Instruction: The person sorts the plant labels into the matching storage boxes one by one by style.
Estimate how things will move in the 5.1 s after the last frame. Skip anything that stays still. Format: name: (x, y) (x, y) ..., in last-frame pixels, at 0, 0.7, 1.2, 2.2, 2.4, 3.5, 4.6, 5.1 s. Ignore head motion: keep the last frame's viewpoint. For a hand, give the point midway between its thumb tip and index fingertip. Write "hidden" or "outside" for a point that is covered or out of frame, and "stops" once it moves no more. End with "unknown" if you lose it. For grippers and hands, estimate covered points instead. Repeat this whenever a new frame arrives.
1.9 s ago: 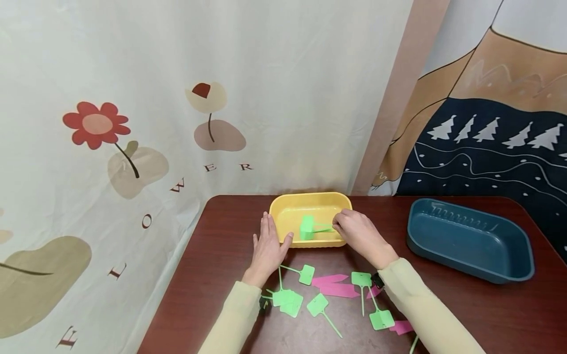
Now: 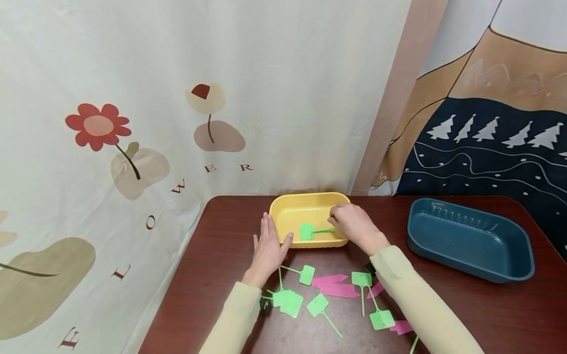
green T-shaped plant label: (380, 315) (380, 315) (380, 315) (380, 315) (380, 315) (373, 307) (367, 298) (362, 282)
right hand: (324, 221) (339, 225) (349, 239) (360, 284) (363, 292) (370, 294) (376, 291) (376, 289)

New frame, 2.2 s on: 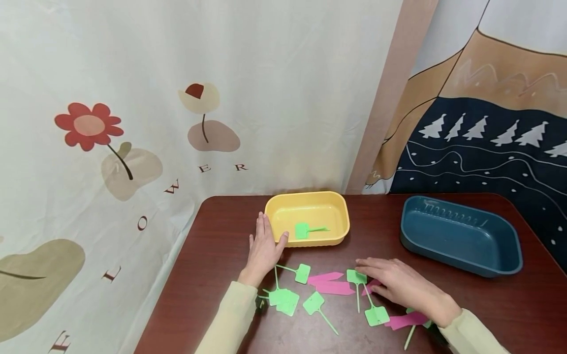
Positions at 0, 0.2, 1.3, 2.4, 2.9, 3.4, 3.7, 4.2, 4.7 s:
green T-shaped plant label: (375, 311) (375, 311) (368, 304) (363, 295) (358, 280) (360, 277) (360, 274) (350, 274) (338, 259)
right hand: (355, 282) (358, 290) (365, 292) (371, 289) (371, 287) (373, 286) (371, 285) (363, 273) (351, 259)

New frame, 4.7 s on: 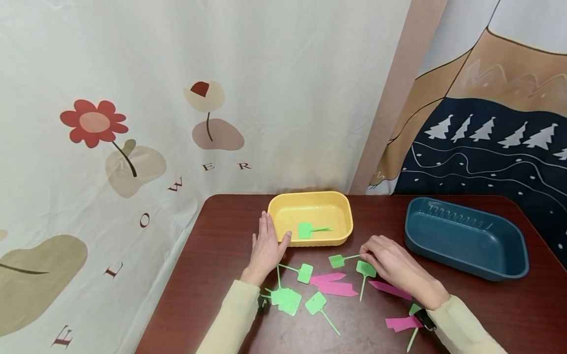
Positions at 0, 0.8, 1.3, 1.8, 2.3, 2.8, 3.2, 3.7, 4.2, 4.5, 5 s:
green T-shaped plant label: (341, 260) (313, 223) (306, 223) (309, 228) stops
right hand: (354, 259) (325, 226) (317, 225) (317, 226) (317, 224) (323, 217) (339, 221) (364, 229) (382, 251) (386, 269) (393, 297)

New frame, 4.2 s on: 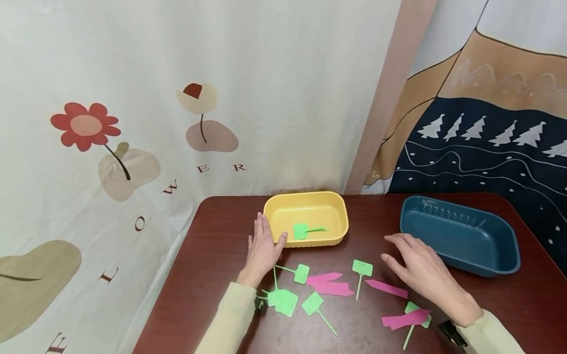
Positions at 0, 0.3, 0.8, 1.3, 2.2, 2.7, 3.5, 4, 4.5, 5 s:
green T-shaped plant label: (415, 323) (415, 323) (415, 323) (415, 324) (386, 283) (384, 279) (396, 276) (396, 275) (389, 273) (386, 267)
pink pointed plant label: (386, 288) (386, 288) (386, 288) (388, 289) (366, 274) stops
overlapping pink plant labels: (406, 320) (406, 320) (406, 320) (406, 322) (378, 282) (377, 281) (382, 284) stops
right hand: (377, 250) (381, 268) (388, 296) (402, 316) (379, 281) (381, 291) (403, 295) (412, 294) (407, 288) (410, 287)

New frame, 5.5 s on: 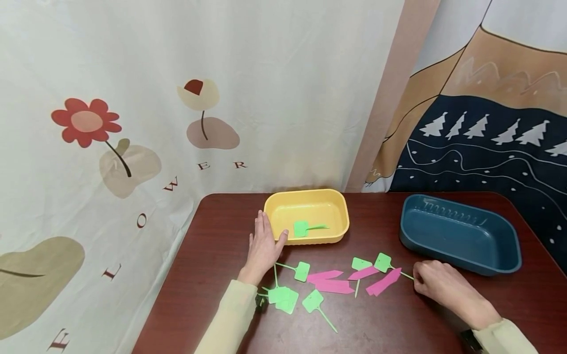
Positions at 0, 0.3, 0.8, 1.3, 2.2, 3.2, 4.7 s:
green T-shaped plant label: (387, 265) (384, 259) (378, 245) (344, 231) (307, 220) (304, 225) (306, 228)
right hand: (411, 284) (408, 277) (400, 262) (365, 245) (327, 226) (320, 222) unknown

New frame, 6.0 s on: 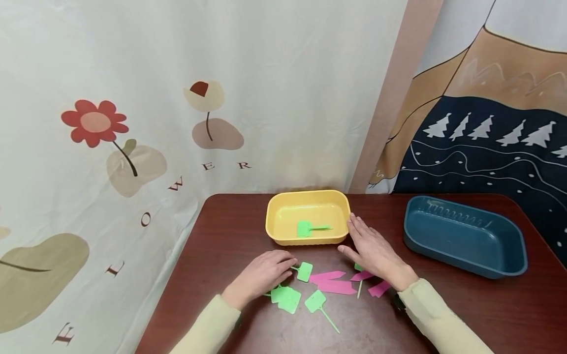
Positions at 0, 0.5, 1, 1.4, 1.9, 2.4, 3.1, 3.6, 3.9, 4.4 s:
green T-shaped plant label: (301, 270) (302, 270) (301, 270) (301, 270) (303, 267) (306, 252) (312, 228) (320, 222) (321, 223) (319, 227)
left hand: (286, 269) (283, 267) (279, 266) (280, 266) (282, 263) (286, 251) (290, 227) (298, 221) stops

